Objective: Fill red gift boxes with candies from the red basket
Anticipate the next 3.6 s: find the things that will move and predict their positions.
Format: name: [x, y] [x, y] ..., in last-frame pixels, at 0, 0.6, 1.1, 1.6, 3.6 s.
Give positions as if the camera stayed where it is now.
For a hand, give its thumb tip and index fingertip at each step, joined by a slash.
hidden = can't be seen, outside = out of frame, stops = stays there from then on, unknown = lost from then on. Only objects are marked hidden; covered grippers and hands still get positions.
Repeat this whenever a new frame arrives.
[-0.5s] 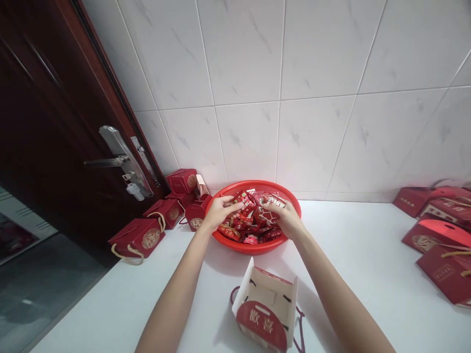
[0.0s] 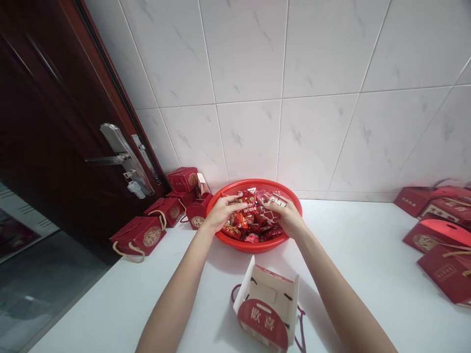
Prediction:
small orange-red wrapped candy: [241, 220] [241, 220] [241, 220] [242, 207] [234, 201]
left hand: [251, 206]/[245, 203] [251, 205]/[243, 208] [249, 214]/[244, 205] [245, 207]/[240, 194] [239, 204]/[240, 208]

